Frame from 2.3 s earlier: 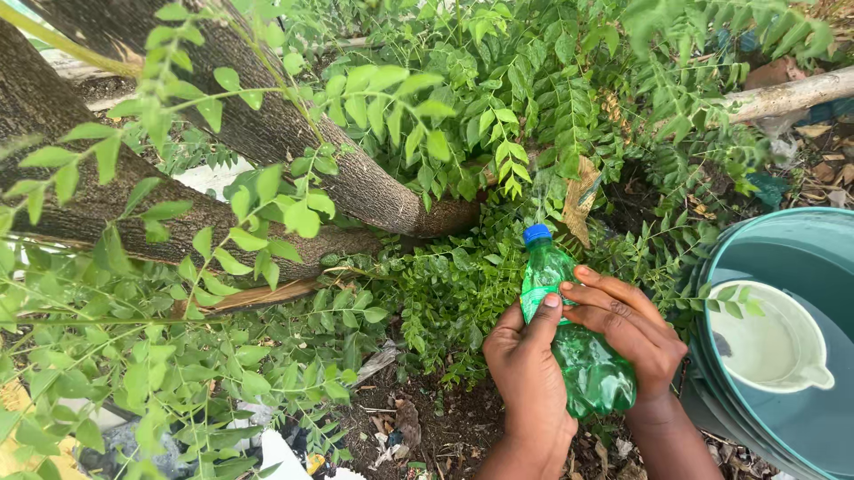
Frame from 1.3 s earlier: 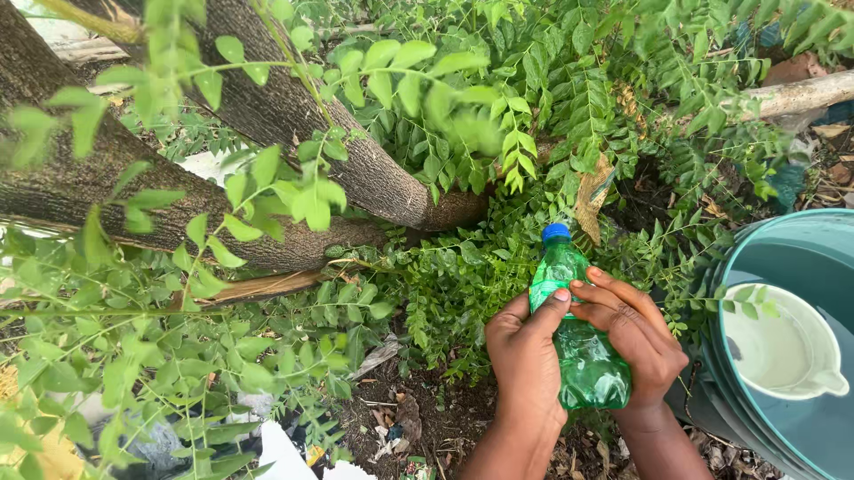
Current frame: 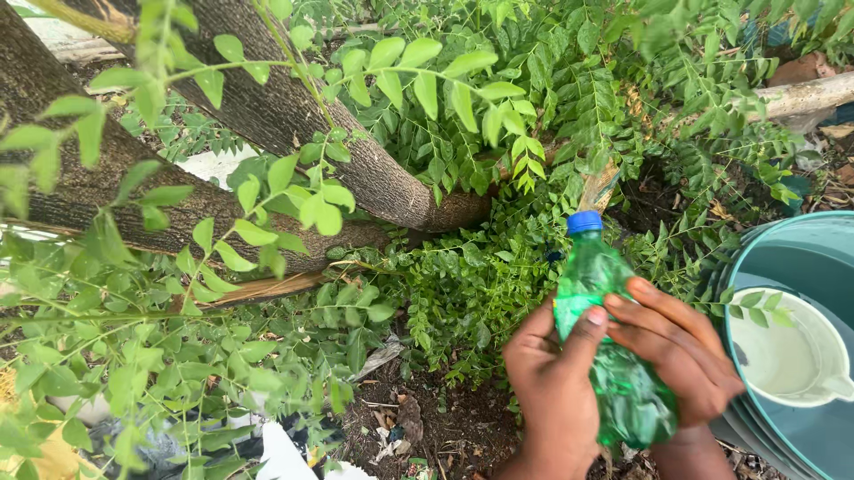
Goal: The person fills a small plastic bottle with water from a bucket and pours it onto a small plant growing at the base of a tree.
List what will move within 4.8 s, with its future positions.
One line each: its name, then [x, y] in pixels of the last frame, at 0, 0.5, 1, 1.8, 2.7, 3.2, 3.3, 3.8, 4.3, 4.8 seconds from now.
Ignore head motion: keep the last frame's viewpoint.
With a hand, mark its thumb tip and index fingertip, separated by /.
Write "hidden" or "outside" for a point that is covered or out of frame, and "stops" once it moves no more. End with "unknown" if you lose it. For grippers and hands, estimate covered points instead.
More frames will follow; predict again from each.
green plastic bottle with blue cap: [610, 333] [609, 334] [599, 321] [593, 264] [549, 249] [551, 263] [548, 260] [549, 262] [574, 259] [570, 261]
left hand: [598, 313]/[597, 293] [596, 310]/[596, 289] [573, 289]/[581, 277] [581, 259]/[582, 224] [546, 266]/[515, 224] [549, 283]/[520, 238] [546, 280]/[519, 239] [546, 282]/[529, 248] [568, 281]/[548, 238] [564, 281]/[545, 242]
right hand: [613, 330]/[614, 313] [608, 332]/[613, 312] [627, 312]/[634, 274] [628, 253]/[628, 253] [561, 250]/[572, 263] [564, 273]/[588, 278] [565, 272]/[593, 279] [562, 278]/[599, 278] [585, 284]/[630, 274] [585, 287]/[629, 284]

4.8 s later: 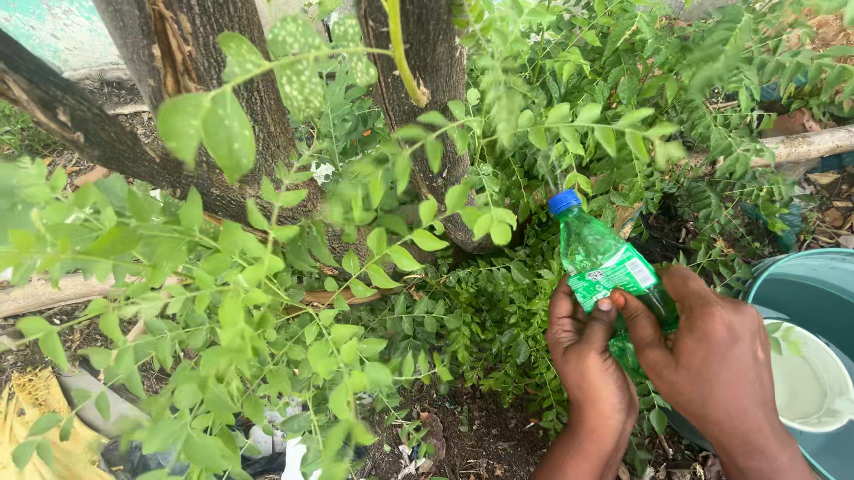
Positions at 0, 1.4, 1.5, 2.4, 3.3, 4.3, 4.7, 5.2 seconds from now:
green plastic bottle with blue cap: [612, 281] [618, 293] [621, 299] [619, 312] [644, 312] [666, 299] [740, 262] [775, 256]
left hand: [607, 298]/[588, 264] [619, 313]/[595, 287] [630, 316]/[599, 294] [635, 331]/[600, 311] [642, 324]/[616, 305] [673, 304]/[666, 295] [740, 262]/[728, 250] [775, 266]/[763, 256]
right hand: [627, 304]/[666, 302] [635, 313]/[671, 289] [643, 319]/[674, 288] [647, 336]/[663, 303] [652, 327]/[647, 315] [689, 282]/[662, 289] [751, 251]/[724, 251] [784, 251]/[762, 241]

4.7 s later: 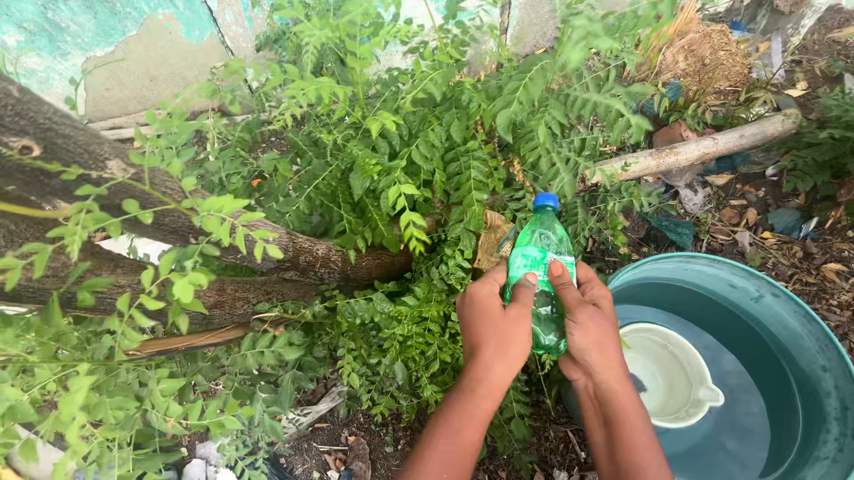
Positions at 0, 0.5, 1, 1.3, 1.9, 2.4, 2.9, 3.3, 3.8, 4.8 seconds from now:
green plastic bottle with blue cap: [544, 275] [562, 268] [552, 265] [559, 263] [576, 261] [577, 261] [575, 265] [592, 266] [562, 272] [479, 306]
left hand: [531, 277]/[530, 266] [551, 280]/[547, 270] [540, 249]/[541, 256] [550, 245]/[542, 245] [562, 242]/[558, 233] [562, 246]/[557, 241] [563, 247]/[558, 247] [577, 248]/[575, 247] [547, 254]/[542, 272] [459, 293]/[462, 304]
right hand: [556, 263]/[543, 264] [573, 263]/[564, 254] [572, 255]/[551, 249] [566, 251]/[555, 254] [586, 251]/[577, 250] [585, 254]/[580, 252] [585, 255]/[578, 260] [607, 264]/[601, 262] [571, 259]/[568, 266] [488, 297]/[486, 294]

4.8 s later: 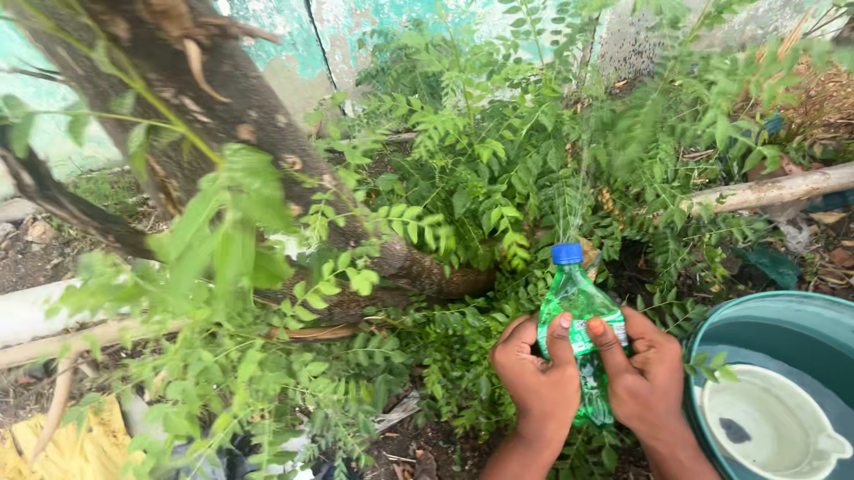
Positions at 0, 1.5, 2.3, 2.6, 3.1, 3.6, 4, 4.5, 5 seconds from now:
green plastic bottle with blue cap: [582, 333] [563, 288] [511, 282] [515, 280] [510, 281] [516, 284] [556, 287] [569, 313] [587, 331]
left hand: [565, 318]/[566, 329] [547, 322]/[526, 293] [511, 313]/[507, 302] [498, 311]/[490, 287] [489, 310]/[486, 294] [506, 314]/[506, 302] [520, 318]/[523, 303] [542, 330]/[535, 316] [568, 346]/[560, 340]
right hand: [590, 325]/[587, 322] [554, 310]/[562, 287] [525, 301]/[541, 291] [511, 297]/[537, 313] [500, 301]/[515, 289] [519, 317]/[534, 300] [551, 321]/[569, 299] [556, 326]/[565, 311] [628, 331]/[612, 324]

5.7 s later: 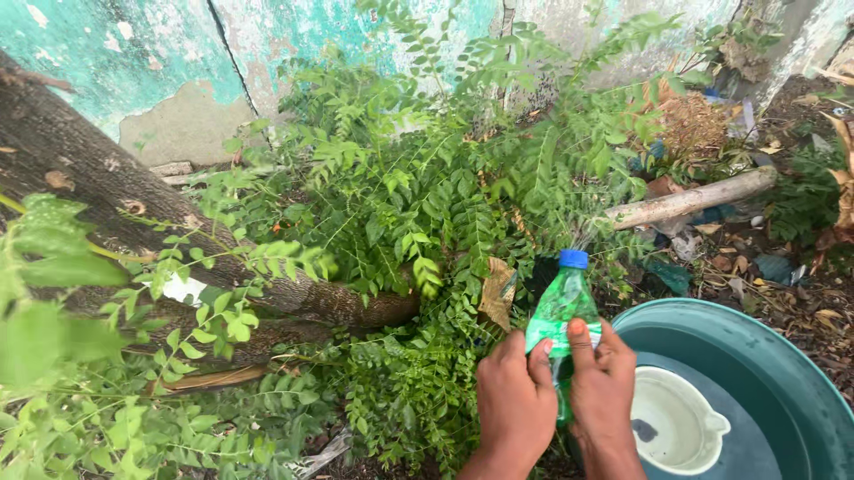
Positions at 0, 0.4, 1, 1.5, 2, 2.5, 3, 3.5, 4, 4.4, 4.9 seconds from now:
green plastic bottle with blue cap: [563, 335] [577, 338] [574, 337] [570, 339] [570, 331] [574, 334] [568, 338] [558, 336] [546, 343] [480, 370] [474, 380]
left hand: [544, 344]/[532, 354] [562, 349]/[552, 358] [558, 350]/[550, 357] [560, 324]/[550, 310] [561, 318]/[554, 320] [565, 318]/[559, 318] [557, 320]/[553, 319] [546, 322]/[544, 321] [535, 324]/[530, 339] [465, 357]/[468, 367] [462, 366]/[465, 374]
right hand: [575, 324]/[564, 319] [586, 324]/[579, 308] [581, 324]/[574, 311] [578, 325]/[580, 310] [572, 326]/[582, 306] [577, 331]/[595, 308] [571, 335]/[578, 332] [563, 333]/[576, 324] [549, 335]/[560, 330] [484, 363]/[493, 349] [476, 372]/[480, 362]

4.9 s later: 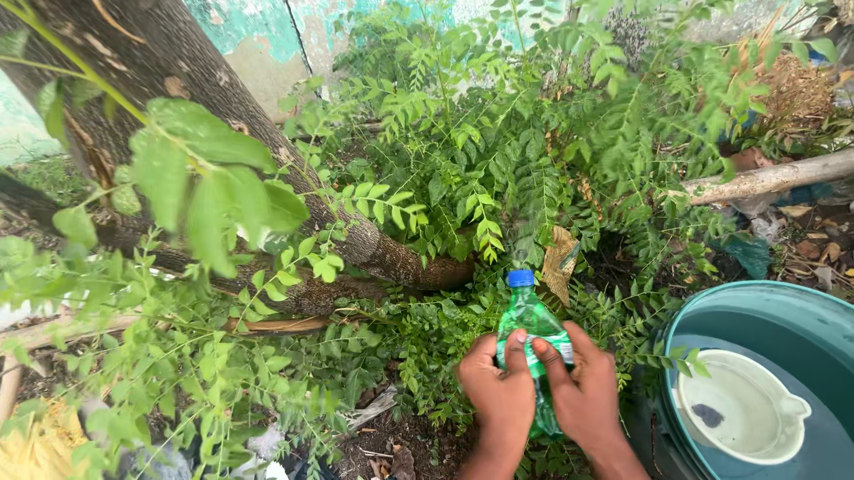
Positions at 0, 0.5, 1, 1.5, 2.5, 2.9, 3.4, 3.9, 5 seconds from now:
green plastic bottle with blue cap: [534, 351] [550, 345] [544, 347] [581, 330] [570, 337] [573, 352] [575, 353] [584, 352] [563, 367]
left hand: [521, 336]/[524, 344] [536, 329]/[537, 337] [532, 330]/[529, 348] [588, 365]/[574, 346] [560, 373]/[549, 366] [571, 366]/[551, 376] [561, 359]/[550, 373] [569, 355]/[559, 368] [551, 342]/[543, 354]
right hand: [536, 343]/[540, 334] [552, 341]/[553, 333] [546, 340]/[545, 332] [597, 320]/[582, 318] [562, 365]/[565, 343] [571, 348]/[570, 336] [567, 349]/[569, 346] [577, 349]/[583, 345] [568, 350]/[567, 360]

